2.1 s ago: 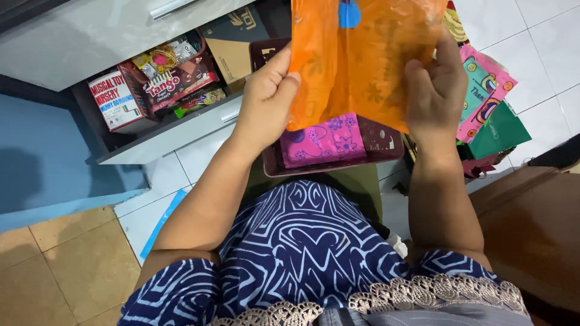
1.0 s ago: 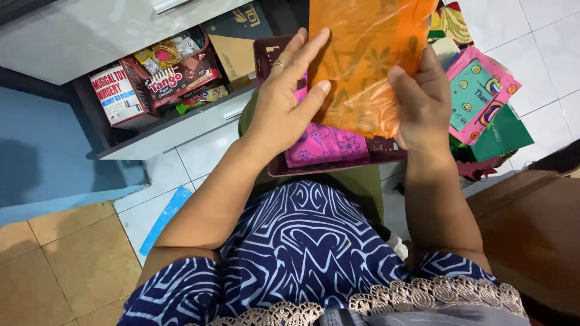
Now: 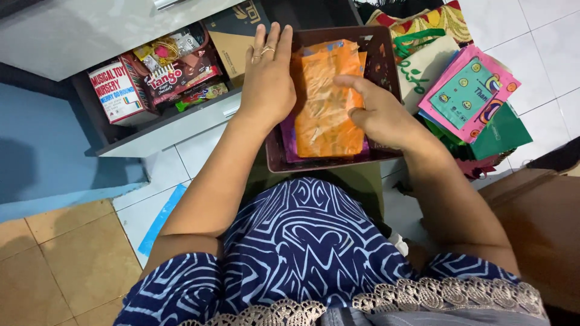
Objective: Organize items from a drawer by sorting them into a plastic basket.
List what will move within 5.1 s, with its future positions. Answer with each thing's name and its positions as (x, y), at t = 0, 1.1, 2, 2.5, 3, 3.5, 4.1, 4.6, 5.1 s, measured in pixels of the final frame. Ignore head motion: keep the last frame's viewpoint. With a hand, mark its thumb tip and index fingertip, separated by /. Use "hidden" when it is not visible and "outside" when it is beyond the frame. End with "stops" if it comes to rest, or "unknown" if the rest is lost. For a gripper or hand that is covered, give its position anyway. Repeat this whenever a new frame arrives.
orange plastic bag: (330, 100) (325, 109) (314, 113) (329, 108) stops
teal smiley plastic bag: (466, 92) (466, 92) (466, 92) (466, 92) (470, 92) (473, 92) (489, 72) (352, 69) (309, 104)
left hand: (280, 77)/(288, 29) (285, 87)/(294, 47) (283, 86)/(283, 47) (312, 77)/(306, 27) (318, 82)/(319, 37) (318, 80)/(316, 42) (319, 82)/(316, 44) (289, 29)/(303, 9) (299, 41)/(292, 9)
right hand: (357, 111)/(337, 79) (317, 138)/(300, 96) (307, 147)/(305, 119) (427, 29)/(425, 22) (444, 106)/(483, 100) (451, 111)/(496, 98) (502, 69)/(501, 58) (369, 83)/(363, 51) (335, 122)/(329, 88)

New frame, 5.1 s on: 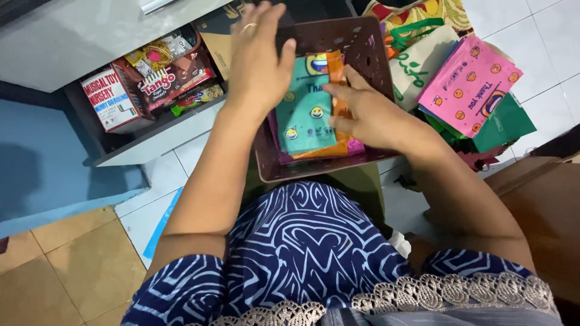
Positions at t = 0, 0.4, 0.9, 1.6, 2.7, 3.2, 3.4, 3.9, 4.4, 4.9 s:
orange plastic bag: (338, 113) (338, 98) outside outside outside outside outside (333, 3) outside outside
teal smiley plastic bag: (304, 105) (301, 94) outside outside outside (309, 4) outside (314, 6) outside outside
brown plastic basket: (324, 100) (311, 95) (323, 5) (308, 5) (310, 14) (304, 16) (304, 17) (306, 24) stops
grey cabinet drawer: (196, 89) (196, 89) (196, 89) (196, 89) (196, 89) (196, 89) (196, 89) (211, 79) (216, 67) (218, 66)
left hand: (290, 40)/(282, 6) (244, 84)/(213, 28) outside (261, 7)/outside (270, 37)/(257, 26) (278, 33)/(265, 37) (295, 56)/(270, 67) (253, 107)/(259, 98) (275, 88)/(270, 85) (285, 67)/(276, 53)
right hand: (332, 123)/(324, 87) (380, 100)/(377, 51) outside outside (357, 5)/outside (358, 18)/(357, 5) (357, 18)/(357, 6) (358, 27)/(357, 16) (356, 36)/(357, 8) (359, 31)/(355, 26)

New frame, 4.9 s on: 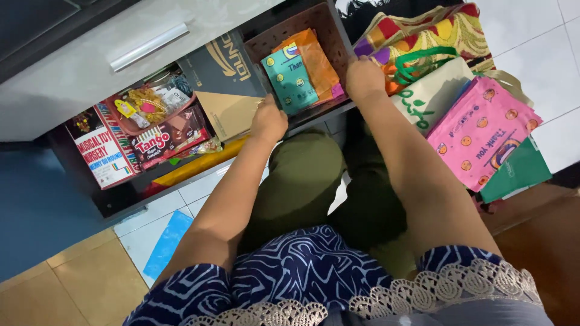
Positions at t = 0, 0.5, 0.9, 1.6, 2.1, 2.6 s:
brown plastic basket: (300, 63) (298, 65) (299, 65) (301, 66) (296, 50) (301, 69)
left hand: (278, 113)/(269, 95) (262, 117)/(246, 91) (272, 99)/(263, 96) (280, 103)/(260, 90) (263, 84)/(246, 70) (274, 107)/(263, 97)
right hand: (357, 73)/(353, 65) (346, 89)/(351, 69) (348, 83)/(346, 71) (360, 83)/(353, 72) (333, 83)/(328, 71) (341, 103)/(340, 108)

